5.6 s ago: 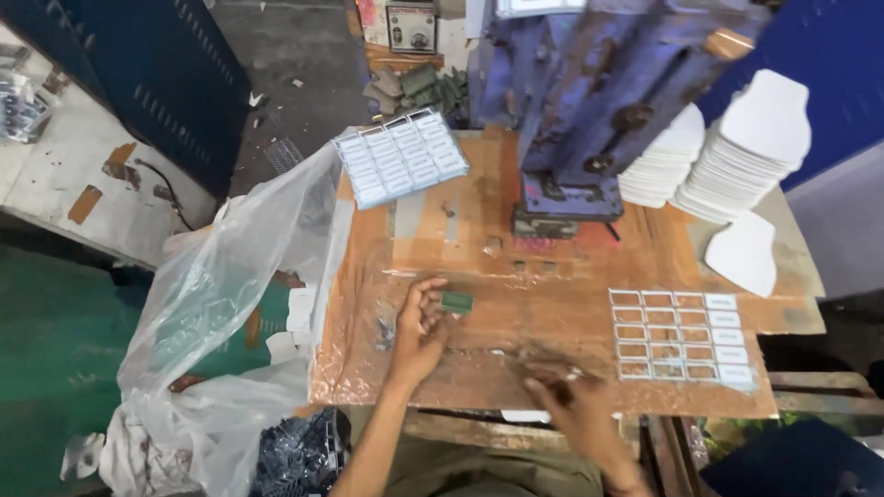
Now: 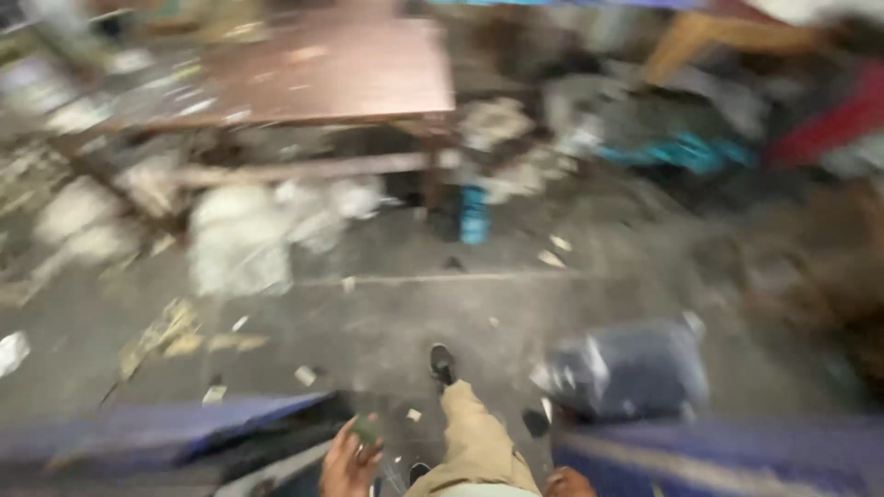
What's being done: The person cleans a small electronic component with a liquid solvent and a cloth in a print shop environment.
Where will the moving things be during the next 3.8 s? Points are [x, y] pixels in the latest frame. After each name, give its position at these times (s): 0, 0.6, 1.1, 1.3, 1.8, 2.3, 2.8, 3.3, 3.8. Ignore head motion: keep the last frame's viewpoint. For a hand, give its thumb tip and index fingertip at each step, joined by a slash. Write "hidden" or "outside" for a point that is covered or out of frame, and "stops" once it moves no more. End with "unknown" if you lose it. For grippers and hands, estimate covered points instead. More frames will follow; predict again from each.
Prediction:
small green rectangular component: [366, 432] [312, 336] [215, 359] [197, 350] [298, 397] [478, 342] [557, 310] [576, 303] [565, 306]
left hand: [353, 441]/[356, 419] [292, 353]/[294, 335] [216, 402]/[213, 386] [265, 424]/[259, 419] [377, 376]/[372, 393] [516, 306]/[511, 317] [573, 298]/[572, 309] [591, 293]/[586, 304] [585, 295]/[576, 306]
right hand: [553, 451]/[553, 446] [328, 341]/[295, 327] [237, 360]/[190, 368] [219, 346]/[173, 364] [301, 385]/[284, 423] [453, 367]/[460, 386] [531, 338]/[542, 337] [561, 298]/[569, 317] [554, 302]/[556, 317]

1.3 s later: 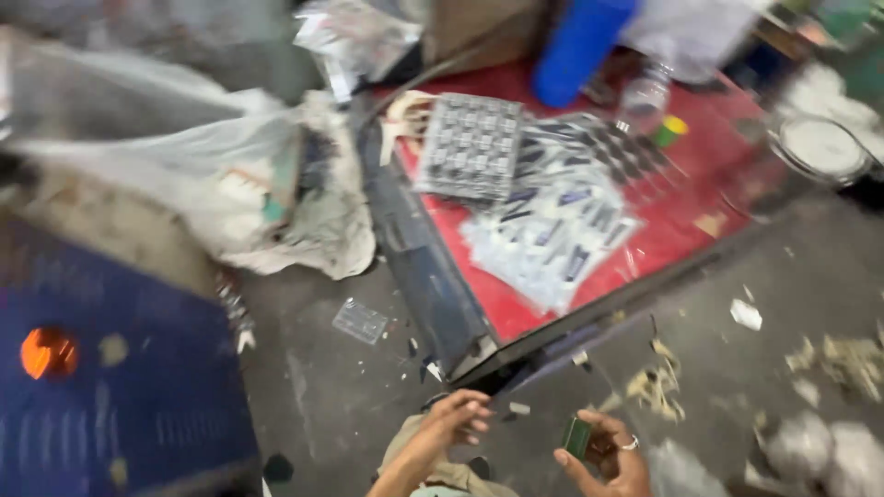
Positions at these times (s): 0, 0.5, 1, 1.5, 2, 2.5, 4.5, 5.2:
small green rectangular component: [576, 438] [478, 418] outside outside outside outside [464, 444] [634, 410]
left hand: [473, 403]/[484, 401] outside/[395, 480] outside outside outside outside [453, 446]/[466, 434] [627, 396]/[634, 403]
right hand: [560, 451]/[583, 415] [483, 430]/[476, 391] outside outside outside outside outside outside

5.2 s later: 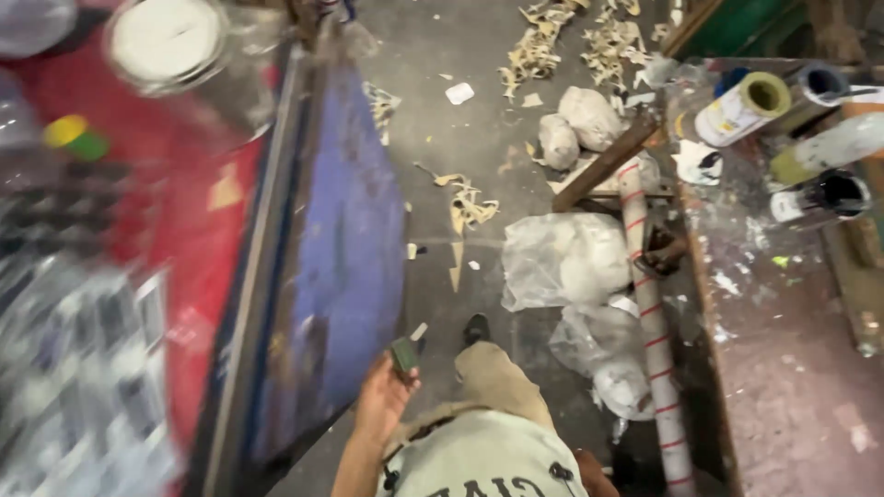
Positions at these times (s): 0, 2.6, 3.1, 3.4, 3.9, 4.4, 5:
small green rectangular component: [403, 356] outside outside outside [95, 0] [70, 10] [37, 13]
left hand: [387, 357]/[401, 348] [247, 2]/[252, 2] outside outside [57, 25]/[71, 33] [68, 15]/[75, 21] [39, 24]/[37, 24]
right hand: [558, 459]/[564, 459] outside outside outside outside outside outside

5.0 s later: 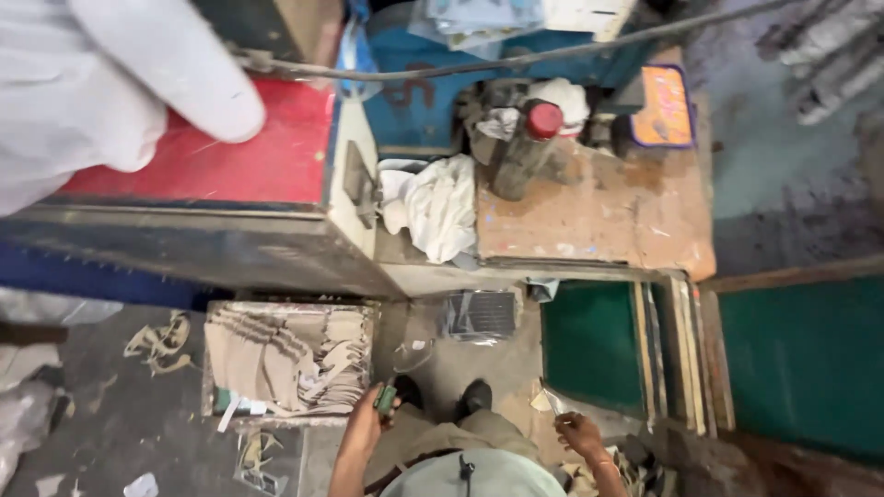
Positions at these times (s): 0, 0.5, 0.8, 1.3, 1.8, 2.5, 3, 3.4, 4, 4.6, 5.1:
small green rectangular component: [385, 399] [377, 383] [371, 369] [389, 383] [339, 437] [359, 388] [461, 316] [476, 335] [505, 296] [314, 477] outside
crumpled white rag: [439, 207] [439, 207] [439, 207] [434, 200] [414, 200] [442, 219] [442, 219] [442, 219] [442, 219] [442, 219] hidden
left hand: [377, 380]/[389, 387] [372, 372]/[379, 371] [368, 357]/[376, 355] [381, 378]/[385, 371] [325, 430]/[333, 424] [347, 379]/[357, 379] [458, 291]/[465, 298] [470, 311]/[481, 318] [487, 284]/[500, 266] [290, 469]/[301, 419] outside
right hand: [556, 421]/[554, 418] [548, 437]/[544, 433] [568, 386]/[566, 380] [427, 257]/[423, 218] [384, 245]/[368, 235] [470, 268]/[472, 240] [702, 277]/[711, 269] [697, 204]/[719, 197] [743, 223]/[743, 222] outside/[284, 469] outside

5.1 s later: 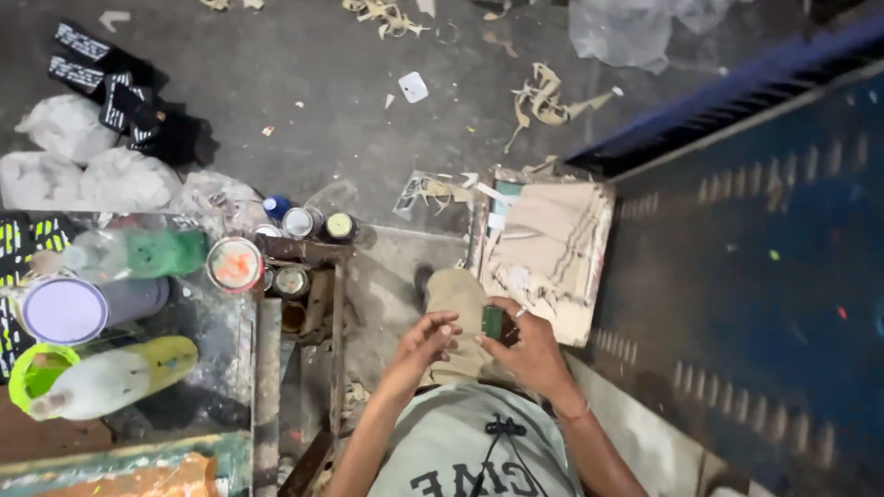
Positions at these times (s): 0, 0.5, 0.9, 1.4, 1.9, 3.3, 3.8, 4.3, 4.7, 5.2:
small green rectangular component: [493, 322] [445, 86] outside outside outside outside outside outside outside outside
left hand: [448, 329]/[455, 316] [423, 99]/[440, 96] outside outside outside outside outside outside outside outside
right hand: [479, 338]/[489, 305] [432, 86]/[429, 47] outside outside outside outside outside outside outside outside

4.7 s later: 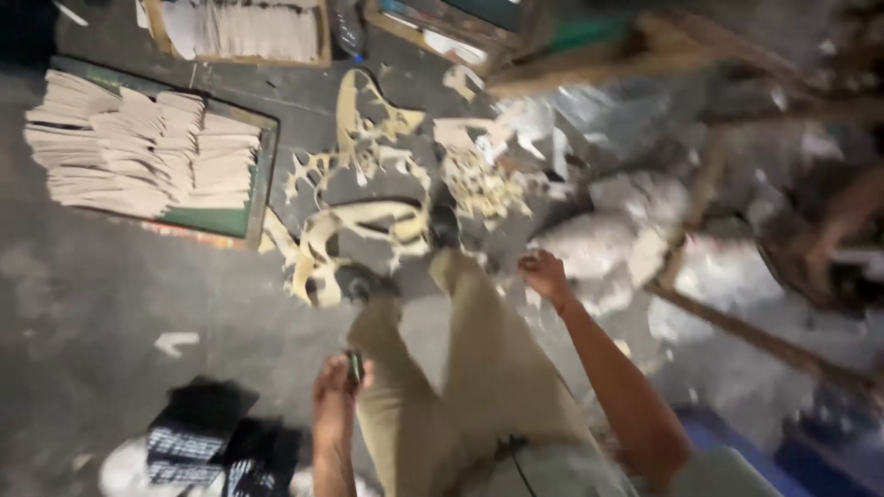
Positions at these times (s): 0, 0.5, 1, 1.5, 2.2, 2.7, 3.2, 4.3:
small green rectangular component: [355, 367] [401, 253] [382, 274] [386, 276] [374, 292] [287, 434] outside outside
tangled bunch of beige fabric offcuts: [486, 186] [482, 179] [453, 167] [463, 185] [438, 178] hidden hidden hidden
small off-white cloth scrap: hidden hidden hidden hidden [383, 194] [341, 447] outside outside
left hand: [340, 359]/[347, 353] [389, 249]/[396, 248] [367, 268]/[374, 267] [371, 273]/[386, 273] [359, 289]/[374, 284] [260, 446]/[266, 415] outside outside
right hand: [522, 257]/[521, 246] [462, 177]/[471, 169] [420, 183]/[422, 183] [464, 204]/[473, 202] [382, 200]/[384, 192] [362, 460]/[347, 452] outside outside

